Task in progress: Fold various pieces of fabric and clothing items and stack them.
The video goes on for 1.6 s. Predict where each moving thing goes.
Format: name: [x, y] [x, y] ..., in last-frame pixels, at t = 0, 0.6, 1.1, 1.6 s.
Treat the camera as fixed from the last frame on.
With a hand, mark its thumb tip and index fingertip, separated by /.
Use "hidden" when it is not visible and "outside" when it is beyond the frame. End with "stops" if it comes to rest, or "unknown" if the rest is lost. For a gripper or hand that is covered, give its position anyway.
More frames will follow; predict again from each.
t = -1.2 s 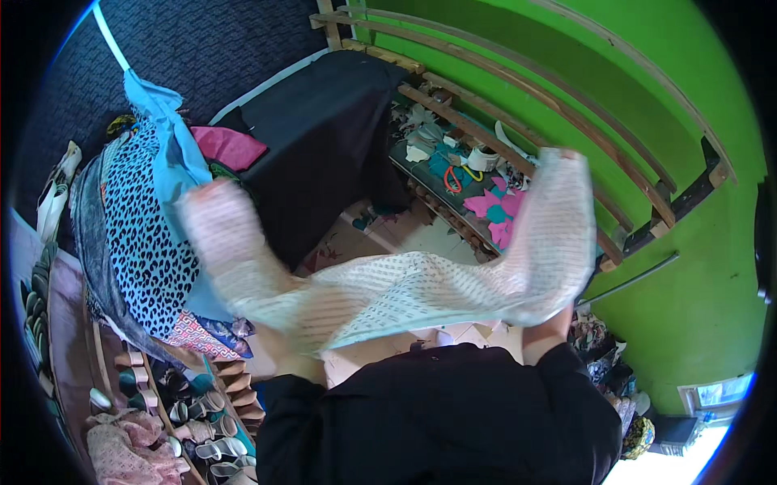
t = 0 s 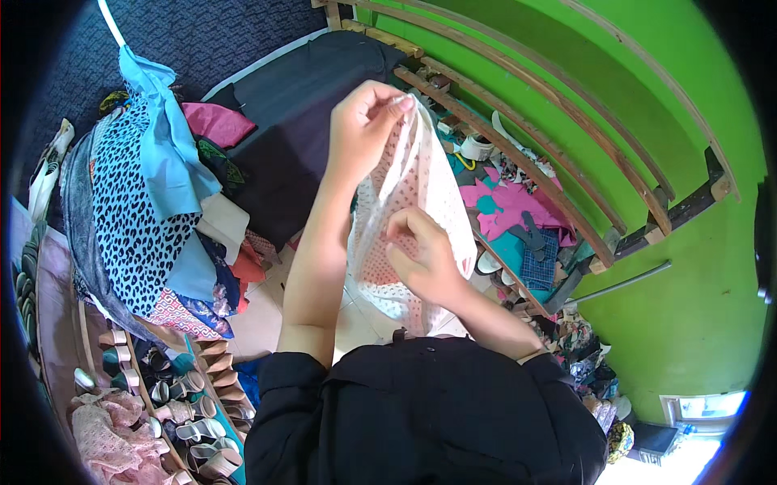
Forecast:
pale pink dotted fabric: [413, 206] [359, 225] [342, 234] [330, 241]
left hand: [406, 101]/[402, 103] [269, 103]/[266, 106] [233, 145]/[234, 148] [228, 165]/[232, 167]
right hand: [395, 252]/[393, 227] [458, 296]/[455, 292] [476, 283]/[473, 281] [430, 317]/[420, 292]

